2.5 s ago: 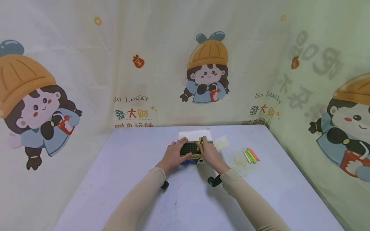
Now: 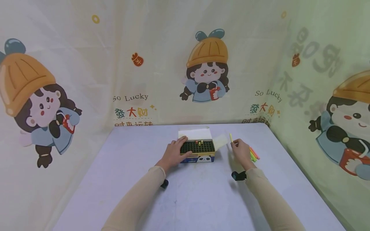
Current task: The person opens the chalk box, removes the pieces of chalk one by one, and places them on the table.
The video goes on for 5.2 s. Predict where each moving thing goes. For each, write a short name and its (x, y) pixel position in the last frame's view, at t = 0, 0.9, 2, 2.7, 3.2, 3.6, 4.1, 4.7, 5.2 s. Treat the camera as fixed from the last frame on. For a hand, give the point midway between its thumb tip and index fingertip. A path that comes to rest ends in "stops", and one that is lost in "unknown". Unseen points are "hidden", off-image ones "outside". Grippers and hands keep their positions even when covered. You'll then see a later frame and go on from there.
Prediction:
yellow chalk stick: (231, 139) (239, 150) (243, 151) (244, 153) stops
right hand: (233, 144) (242, 156) (248, 155) (239, 138) (223, 135) (208, 139) (200, 145) (200, 144) (200, 142)

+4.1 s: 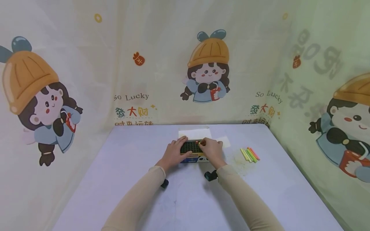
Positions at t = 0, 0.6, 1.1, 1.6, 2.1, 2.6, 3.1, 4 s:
yellow chalk stick: (200, 144) (200, 143) (200, 142) (200, 141) (200, 142) (200, 141) (200, 142) (201, 133)
right hand: (200, 146) (200, 144) (200, 142) (200, 143) (200, 144) (200, 142) (200, 145) (202, 136)

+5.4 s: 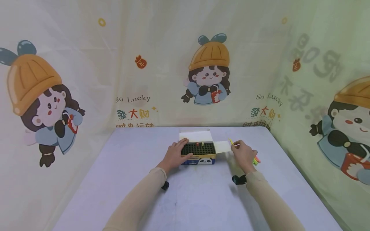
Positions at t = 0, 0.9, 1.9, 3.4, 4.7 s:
yellow chalk stick: (232, 143) (243, 154) hidden (246, 157) (246, 157)
right hand: (235, 146) (248, 160) (238, 142) (203, 145) (205, 140)

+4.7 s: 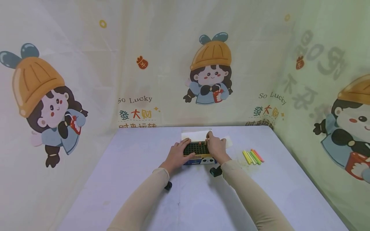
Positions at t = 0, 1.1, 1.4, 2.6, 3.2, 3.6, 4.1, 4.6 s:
yellow chalk stick: (206, 141) (206, 141) (206, 140) (223, 130) (239, 137) (239, 147) (240, 152) (242, 154)
right hand: (207, 140) (205, 144) (205, 143) (221, 131) (239, 137) (241, 150) (244, 156) (246, 157)

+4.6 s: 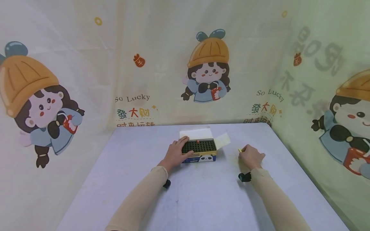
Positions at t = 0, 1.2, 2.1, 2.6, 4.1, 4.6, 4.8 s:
right hand: (245, 155) (238, 140) (207, 135) (200, 141) (200, 136) (197, 142) (197, 142)

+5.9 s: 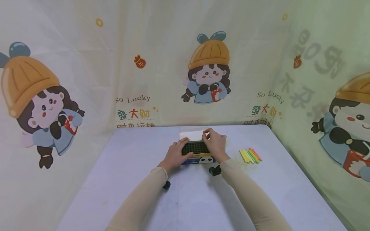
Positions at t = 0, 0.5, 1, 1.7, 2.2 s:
red chalk stick: (206, 135) (220, 136) (231, 141) (235, 149) (238, 151)
right hand: (204, 135) (219, 135) (229, 141) (235, 151) (239, 154)

